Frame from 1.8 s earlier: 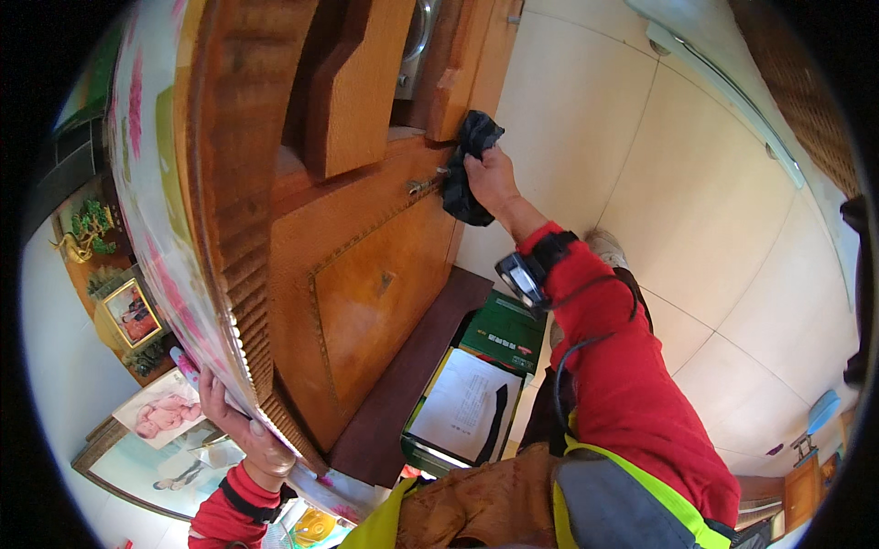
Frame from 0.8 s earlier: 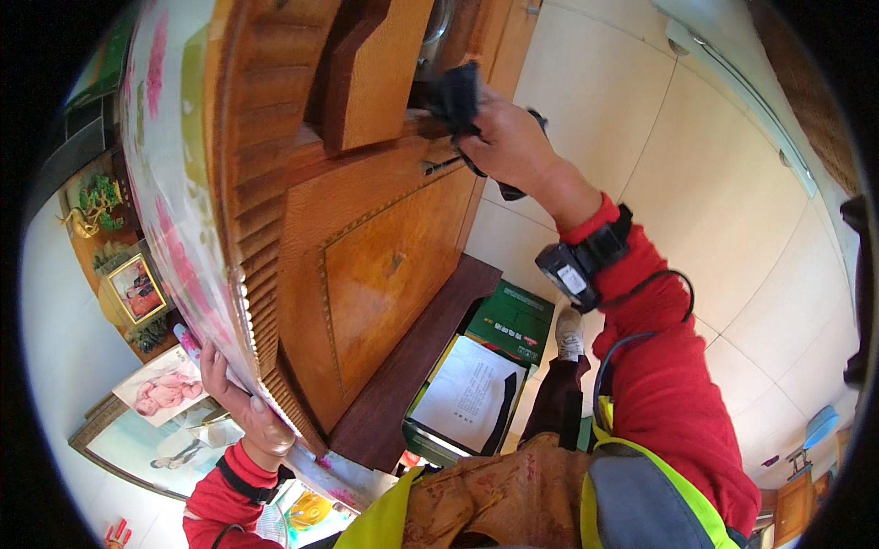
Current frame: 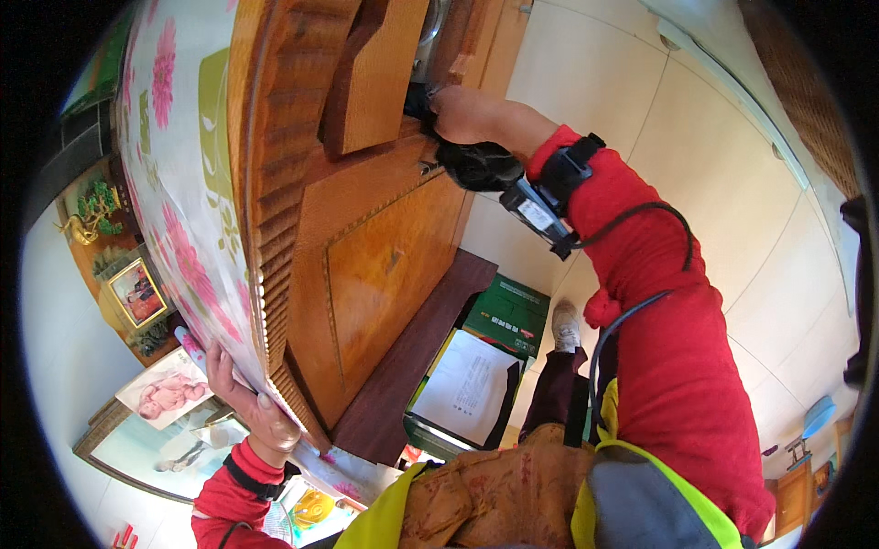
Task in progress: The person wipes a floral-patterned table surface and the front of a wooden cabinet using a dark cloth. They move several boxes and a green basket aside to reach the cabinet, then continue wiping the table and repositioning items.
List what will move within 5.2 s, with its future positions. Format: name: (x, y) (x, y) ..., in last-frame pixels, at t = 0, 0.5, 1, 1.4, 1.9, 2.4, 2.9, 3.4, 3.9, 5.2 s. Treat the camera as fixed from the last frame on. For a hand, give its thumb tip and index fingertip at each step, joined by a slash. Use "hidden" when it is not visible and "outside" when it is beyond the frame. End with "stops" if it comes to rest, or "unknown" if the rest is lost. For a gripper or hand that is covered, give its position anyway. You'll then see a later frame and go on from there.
dark cloth: (467, 154) (458, 158) (450, 157) (467, 127) (397, 70) (401, 155) (432, 238) (450, 219) (470, 199) (431, 290)
left hand: (265, 397)/(221, 346) (267, 393)/(224, 346) (272, 376)/(232, 337) (269, 377)/(231, 337) (266, 379)/(226, 338) (266, 378)/(227, 337) (261, 384)/(222, 340) (262, 394)/(219, 339) (276, 420)/(217, 380) (286, 363)/(243, 332)
right hand: (439, 124)/(438, 120) (418, 131)/(402, 124) (429, 125)/(428, 121) (467, 90)/(454, 76) (397, 121)/(393, 88) (393, 158)/(376, 105) (409, 242)/(416, 228) (448, 196)/(451, 187) (458, 196)/(462, 197) (442, 246)/(428, 237)

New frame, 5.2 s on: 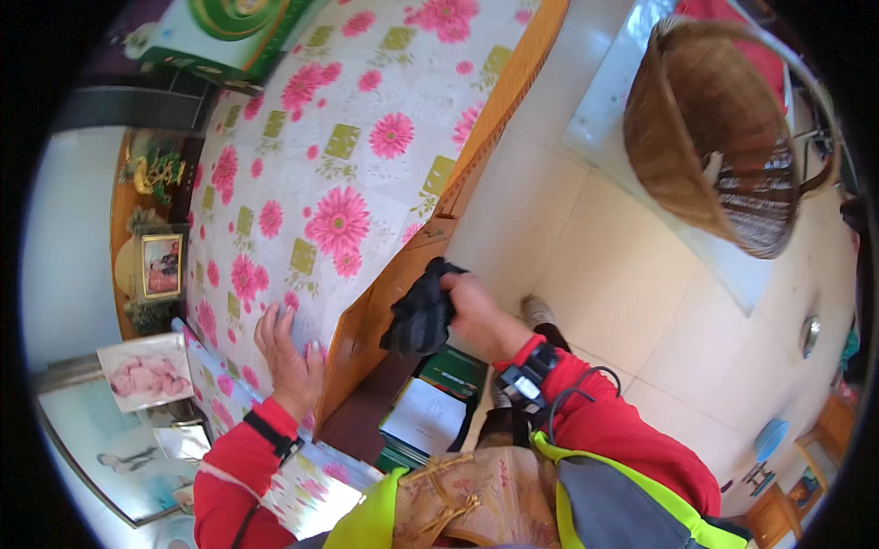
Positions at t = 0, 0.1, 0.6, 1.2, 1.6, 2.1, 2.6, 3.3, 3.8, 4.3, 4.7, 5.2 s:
dark cloth: (422, 310) (464, 292) (385, 164) (526, 39) (498, 57) (494, 57) (478, 66) (403, 36) stops
left hand: (309, 346)/(286, 311) (317, 340)/(293, 307) (320, 335)/(296, 303) (336, 335)/(308, 300) (338, 325)/(311, 293) (159, 309)/(164, 288) (316, 266)/(313, 260) (117, 181)/(130, 150) unknown
right hand: (431, 284)/(421, 278) (485, 250)/(468, 242) (403, 210)/(384, 174) (510, 42)/(510, 13) (483, 74)/(488, 38) (484, 80)/(490, 44) (471, 110)/(474, 70) (306, 77)/(262, 77) (60, 259)/(109, 226) unknown

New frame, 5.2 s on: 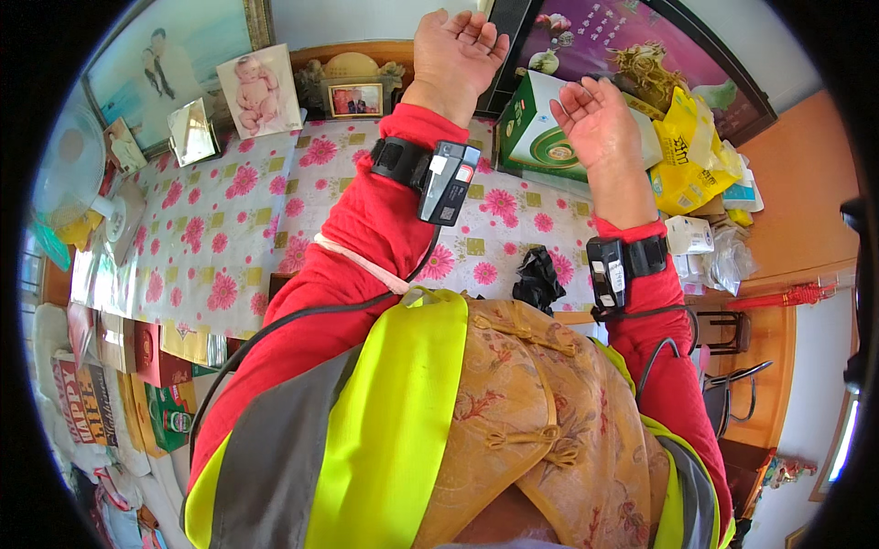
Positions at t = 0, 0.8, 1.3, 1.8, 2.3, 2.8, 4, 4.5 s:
dark cloth: (537, 280) (537, 280) (537, 280) (537, 280) (537, 280) (537, 280) (541, 284) (559, 286)
left hand: (442, 19)/(459, 5) (513, 65)/(519, 70) (554, 88)/(547, 76) (493, 56)/(502, 65) (636, 185)/(629, 198) (653, 198)/(635, 222) (429, 230)/(431, 211) (429, 245)/(428, 217)
right hand: (591, 77)/(570, 75) (474, 201)/(429, 193) (464, 203)/(418, 192) outside (672, 63)/(673, 64) (660, 84)/(659, 80) (513, 306)/(533, 275) (553, 287)/(560, 270)

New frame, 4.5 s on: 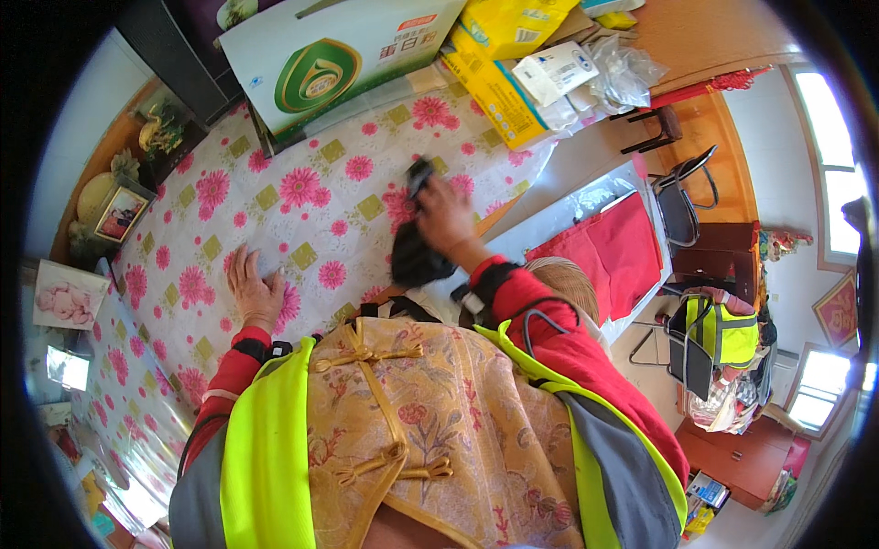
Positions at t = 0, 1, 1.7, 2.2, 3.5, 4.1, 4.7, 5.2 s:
dark cloth: (416, 233) (440, 200) (408, 218) (332, 211) (406, 226) (462, 184) (414, 203) (273, 332)
left hand: (275, 272)/(254, 250) (266, 276)/(248, 253) (271, 278)/(251, 254) (279, 278)/(257, 254) (270, 277)/(252, 253) (264, 277)/(246, 255) (269, 271)/(252, 250) (224, 325)/(219, 312)
right hand: (422, 216)/(419, 192) (427, 222)/(424, 193) (419, 231)/(406, 212) (336, 229)/(319, 220) (427, 245)/(411, 231) (480, 210)/(467, 195) (432, 222)/(420, 211) (304, 334)/(285, 329)

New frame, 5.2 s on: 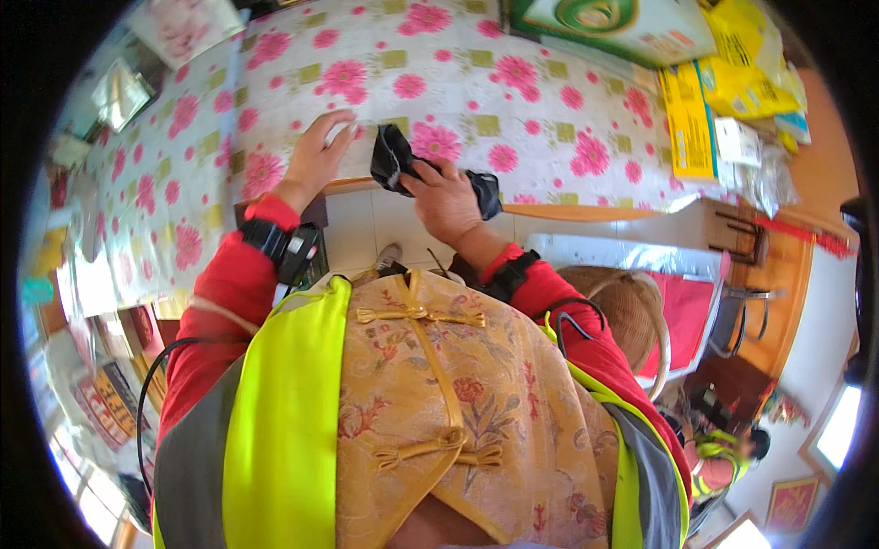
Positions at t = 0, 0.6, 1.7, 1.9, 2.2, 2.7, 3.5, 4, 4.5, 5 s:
dark cloth: (412, 167) (385, 129) (424, 70) (325, 64) (365, 59) (288, 101) (286, 110) (263, 91) (200, 197) (163, 266)
left hand: (351, 133)/(350, 120) (235, 235)/(224, 230) (251, 242)/(232, 231) (249, 245)/(232, 236) (248, 247)/(231, 239) (249, 246)/(232, 239) (250, 244)/(232, 234) (252, 237)/(234, 228) (253, 245)/(237, 237) (263, 276)/(252, 270)
right hand: (423, 197)/(409, 180) (390, 162)/(381, 143) (410, 62)/(421, 48) (314, 84)/(315, 70) (373, 70)/(361, 54) (302, 118)/(287, 109) (307, 130)/(288, 122) (264, 98)/(259, 82) (220, 190)/(204, 189) (181, 268)/(169, 272)

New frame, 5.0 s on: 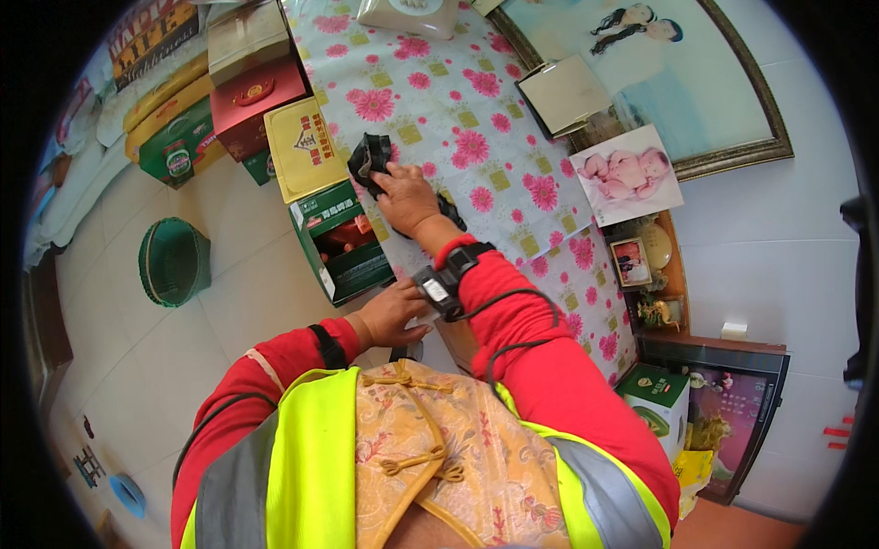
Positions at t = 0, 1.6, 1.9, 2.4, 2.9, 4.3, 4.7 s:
dark cloth: (382, 167) (541, 222) (408, 204) (353, 144) (401, 235) (480, 215) (479, 216)
left hand: (424, 328)/(425, 314) (399, 298)/(406, 288) (397, 298)/(407, 287) (319, 316)/(320, 309) (288, 349)/(288, 345) (337, 275)/(332, 242) (350, 280)/(345, 252)
right hand: (382, 198)/(375, 176) (525, 219)/(536, 213) (409, 233)/(401, 212) (358, 169)/(346, 151) (416, 256)/(396, 245) (462, 239)/(481, 215) (463, 242)/(481, 218)

